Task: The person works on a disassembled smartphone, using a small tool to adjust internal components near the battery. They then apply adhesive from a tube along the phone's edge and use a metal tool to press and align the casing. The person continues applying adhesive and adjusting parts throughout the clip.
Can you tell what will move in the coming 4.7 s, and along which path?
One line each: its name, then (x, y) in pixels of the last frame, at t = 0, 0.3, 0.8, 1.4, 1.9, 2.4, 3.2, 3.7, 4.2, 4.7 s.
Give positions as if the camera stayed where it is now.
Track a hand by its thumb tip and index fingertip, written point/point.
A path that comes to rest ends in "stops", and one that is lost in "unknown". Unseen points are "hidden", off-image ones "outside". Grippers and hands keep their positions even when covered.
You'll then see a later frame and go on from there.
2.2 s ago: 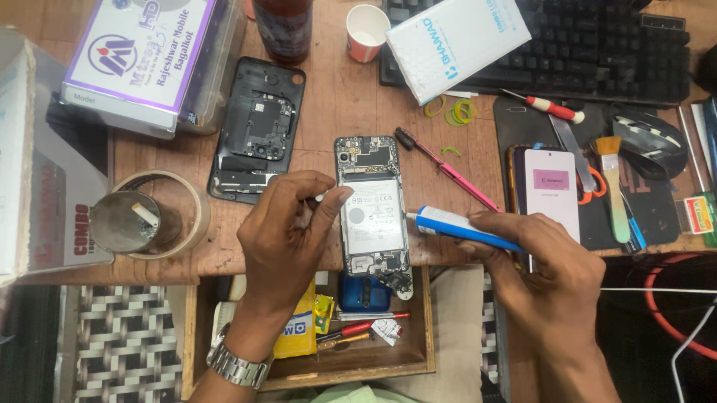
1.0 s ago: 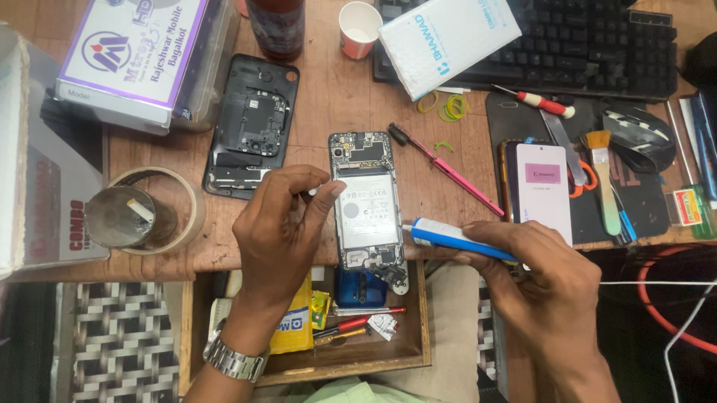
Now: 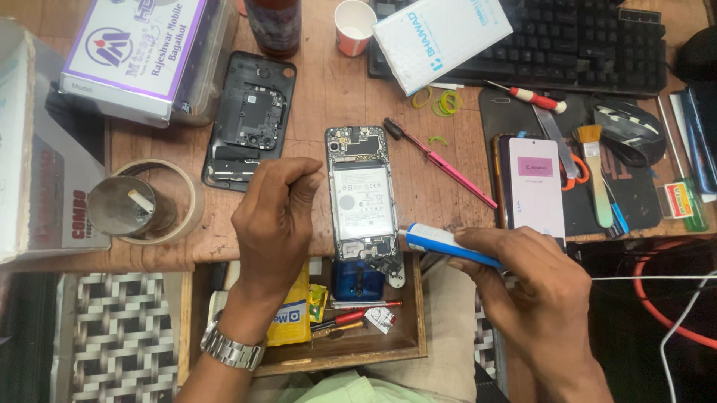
blue and white adhesive tube: (450, 245) (450, 247) (449, 249) (450, 247) (469, 237) (506, 186) (446, 294) (424, 315) (420, 313) (418, 312)
small white tube cap: hidden hidden hidden hidden hidden hidden (378, 247) (394, 291) stops
left hand: (320, 173)/(310, 166) (318, 172)/(310, 166) (319, 173)/(311, 166) (303, 175)/(314, 161) (335, 182)/(338, 177) (407, 271)/(398, 238) (387, 261)/(385, 229) (394, 300)/(384, 280) stops
right hand: (461, 264)/(464, 236) (459, 267)/(463, 241) (459, 268)/(463, 242) (457, 262)/(466, 239) (475, 252)/(487, 229) (510, 209)/(521, 197) (412, 304)/(415, 291) (398, 318)/(409, 309) stops

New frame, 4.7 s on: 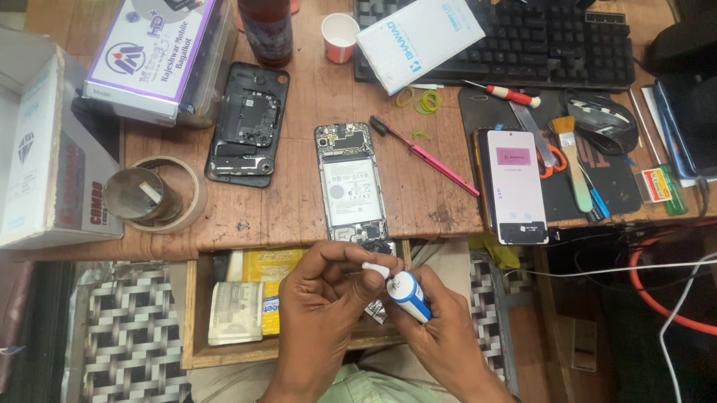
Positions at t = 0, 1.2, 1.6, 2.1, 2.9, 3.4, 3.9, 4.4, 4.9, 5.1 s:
blue and white adhesive tube: (408, 297) (406, 303) (406, 299) (393, 309) (371, 308) (305, 283) (291, 271) (275, 264) stops
small white tube cap: (375, 269) (380, 264) (385, 258) (374, 271) (342, 275) (252, 273) (249, 272) (246, 270) stops
flat metal pry tool: (531, 132) (531, 132) (531, 132) (531, 132) (531, 132) (531, 132) (531, 132) (536, 129) (459, 194) (410, 221)
left hand: (376, 273)/(371, 260) (388, 274)/(383, 257) (390, 269)/(392, 261) (377, 284)/(364, 255) (350, 284)/(356, 280) (264, 273)/(268, 267) (250, 269)/(240, 266) (263, 265)/(249, 254) (378, 255)/(373, 226) (385, 247)/(379, 218)
right hand: (390, 304)/(397, 290) (385, 314)/(384, 281) (384, 316)/(377, 278) (369, 326)/(364, 281) (344, 324)/(348, 301) (452, 240)/(455, 221) (548, 124)/(559, 115) (540, 126)/(551, 134) (469, 214)/(482, 180) (410, 240)/(417, 204)

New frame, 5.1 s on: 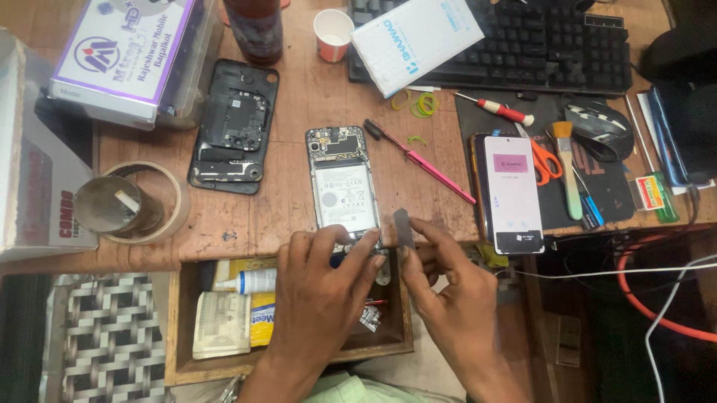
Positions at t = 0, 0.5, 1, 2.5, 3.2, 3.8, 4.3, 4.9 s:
flat metal pry tool: (404, 235) (385, 235) (384, 237) (383, 249) (386, 244) (385, 234) (388, 232) (380, 229)
left hand: (378, 264)/(372, 233) (377, 261)/(373, 233) (373, 262)/(373, 233) (372, 254)/(360, 228) (373, 237)/(341, 193) (376, 238)/(340, 190) stops
right hand: (404, 255)/(412, 217) (395, 256)/(399, 221) (394, 259)/(396, 225) (394, 268)/(394, 234) (397, 264)/(397, 230) (393, 265)/(394, 229) (400, 259)/(401, 225) (389, 269)/(384, 233)

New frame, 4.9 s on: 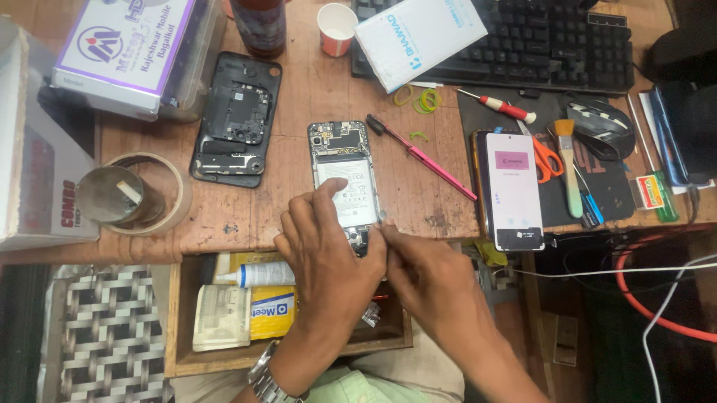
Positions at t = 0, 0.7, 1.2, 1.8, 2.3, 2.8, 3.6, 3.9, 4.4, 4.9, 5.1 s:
flat metal pry tool: (382, 221) (385, 231) (384, 226) (384, 229) (384, 226) (383, 224) (384, 226) (383, 223) (383, 226) (409, 241) (425, 219)
right hand: (390, 262)/(385, 226) (386, 270)/(383, 234) (385, 266)/(384, 233) (388, 267)/(389, 227) (385, 267)/(390, 232) (387, 262)/(387, 228) (387, 263)/(392, 228) (384, 265)/(385, 229) (391, 261)/(390, 227) (413, 243)/(416, 209) (428, 213)/(437, 186)

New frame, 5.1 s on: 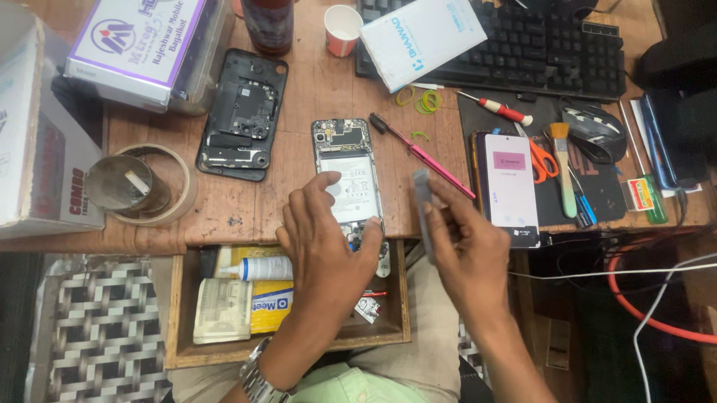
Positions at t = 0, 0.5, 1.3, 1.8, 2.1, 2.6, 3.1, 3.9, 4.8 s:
flat metal pry tool: (426, 213) (394, 220) (408, 212) (440, 143) (433, 149) stops
right hand: (429, 208)/(437, 182) (406, 239)/(407, 209) (416, 244)/(417, 215) (449, 146)/(454, 132) (446, 137)/(449, 130) (590, 161)/(595, 145) (493, 155)/(497, 135) (465, 174)/(466, 156) (292, 295)/(290, 250)

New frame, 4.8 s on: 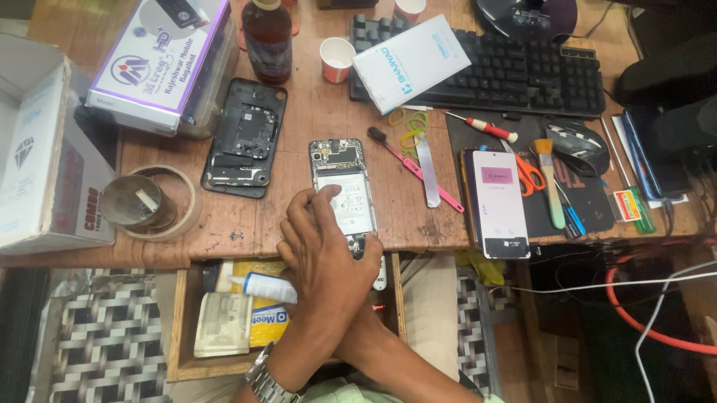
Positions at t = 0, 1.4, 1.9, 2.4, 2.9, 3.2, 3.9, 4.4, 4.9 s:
blue and white adhesive tube: (271, 288) (387, 322) (386, 300) (409, 286) (453, 260) (452, 256) (422, 233) (415, 230) (404, 226)
small white tube cap: (236, 280) (359, 265) hidden hidden hidden hidden hidden hidden hidden
left hand: (371, 240)/(331, 188) (348, 271)/(376, 267) (345, 256)/(336, 267) (316, 226)/(311, 240) (347, 282)/(372, 233) (368, 272)/(375, 232) (369, 267)/(374, 234) (369, 270)/(374, 234) (369, 273)/(374, 233)
right hand: (292, 308)/(290, 265) (392, 345)/(374, 312) (384, 331)/(386, 285) (414, 317)/(422, 272) (448, 281)/(458, 248) (447, 277)/(457, 246) (445, 259)/(442, 227) (444, 260)/(434, 223) (447, 253)/(424, 222)

